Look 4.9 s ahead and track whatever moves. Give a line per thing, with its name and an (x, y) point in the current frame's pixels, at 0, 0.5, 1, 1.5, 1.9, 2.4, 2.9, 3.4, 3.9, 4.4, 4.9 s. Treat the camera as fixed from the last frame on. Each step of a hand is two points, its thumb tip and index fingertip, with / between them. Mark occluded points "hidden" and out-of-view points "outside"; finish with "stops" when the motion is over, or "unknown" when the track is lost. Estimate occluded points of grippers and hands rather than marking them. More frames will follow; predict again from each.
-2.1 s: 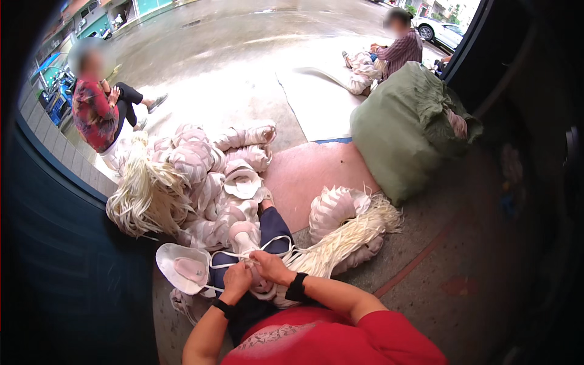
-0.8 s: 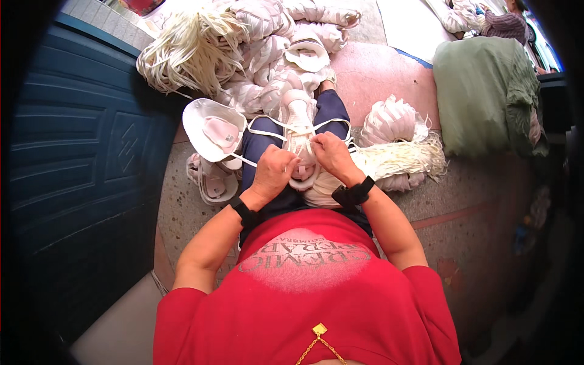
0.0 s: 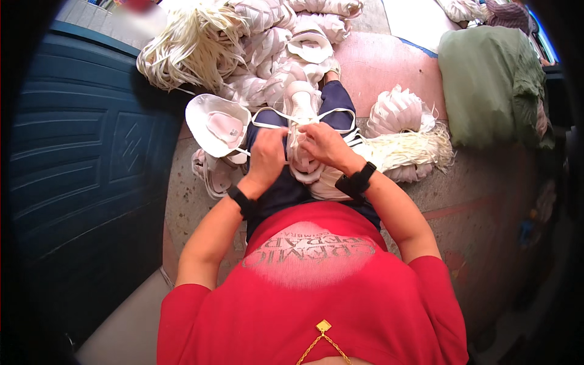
flat white shoelace: (303, 121) (307, 122) (308, 120) (307, 132) stops
left hand: (281, 138)/(285, 133) (297, 135)/(305, 120) (299, 137)/(311, 118) (255, 134)/(255, 132) (200, 128)/(202, 127) (168, 119)/(170, 116) (125, 119)/(127, 115) (284, 146)/(284, 148) (282, 138)/(281, 140) (290, 142)/(288, 142) (298, 151)/(288, 144)
right hand: (307, 140)/(304, 131) (309, 141)/(304, 138) (307, 143)/(305, 138) (356, 130)/(347, 131) (405, 135)/(404, 123) (437, 135)/(432, 132) (461, 134)/(456, 130) (340, 131)/(339, 134) (336, 135)/(339, 136) (336, 148)/(338, 149) (328, 142)/(329, 141)

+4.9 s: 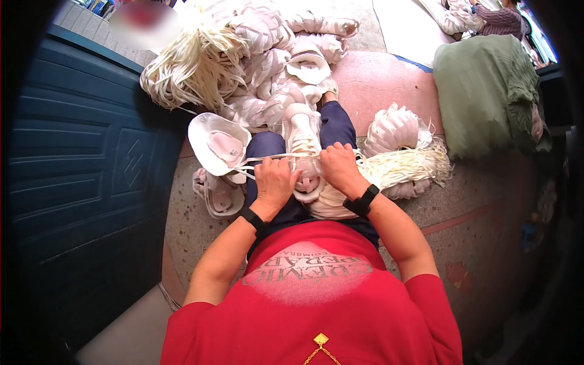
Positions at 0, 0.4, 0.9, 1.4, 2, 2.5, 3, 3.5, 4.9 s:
flat white shoelace: (304, 153) (304, 153) (314, 152) (319, 144) (320, 152) (307, 149) (301, 153) (301, 152) (310, 159)
left hand: (297, 172)/(287, 165) (290, 168)/(287, 163) (308, 143)/(306, 138) (326, 142)/(327, 121) (324, 135)/(315, 124) (287, 136)/(292, 121) (285, 155)/(286, 142) (273, 148)/(274, 138) (261, 103)/(270, 106)
right hand: (326, 162)/(327, 161) (318, 162)/(321, 163) (328, 163)/(328, 159) (324, 164)/(327, 161) (377, 110)/(377, 113) (410, 88)/(395, 100) (298, 166)/(297, 167) (345, 131)/(353, 138) (400, 86)/(394, 93)

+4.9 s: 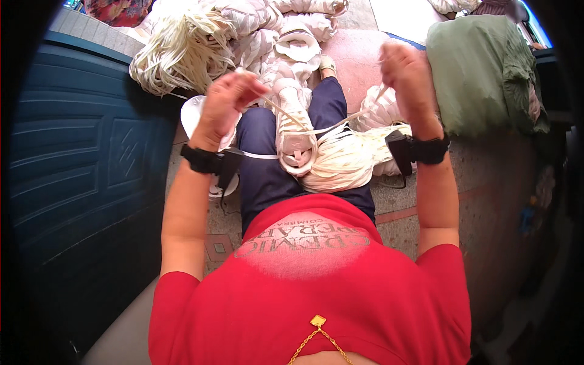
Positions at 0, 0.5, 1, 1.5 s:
left hand: (246, 76)/(256, 79) (270, 140)/(270, 143) (270, 142)/(268, 145) (284, 142)/(279, 142)
right hand: (386, 53)/(381, 60) (321, 135)/(322, 136) (315, 139)/(315, 139) (313, 138)/(320, 139)

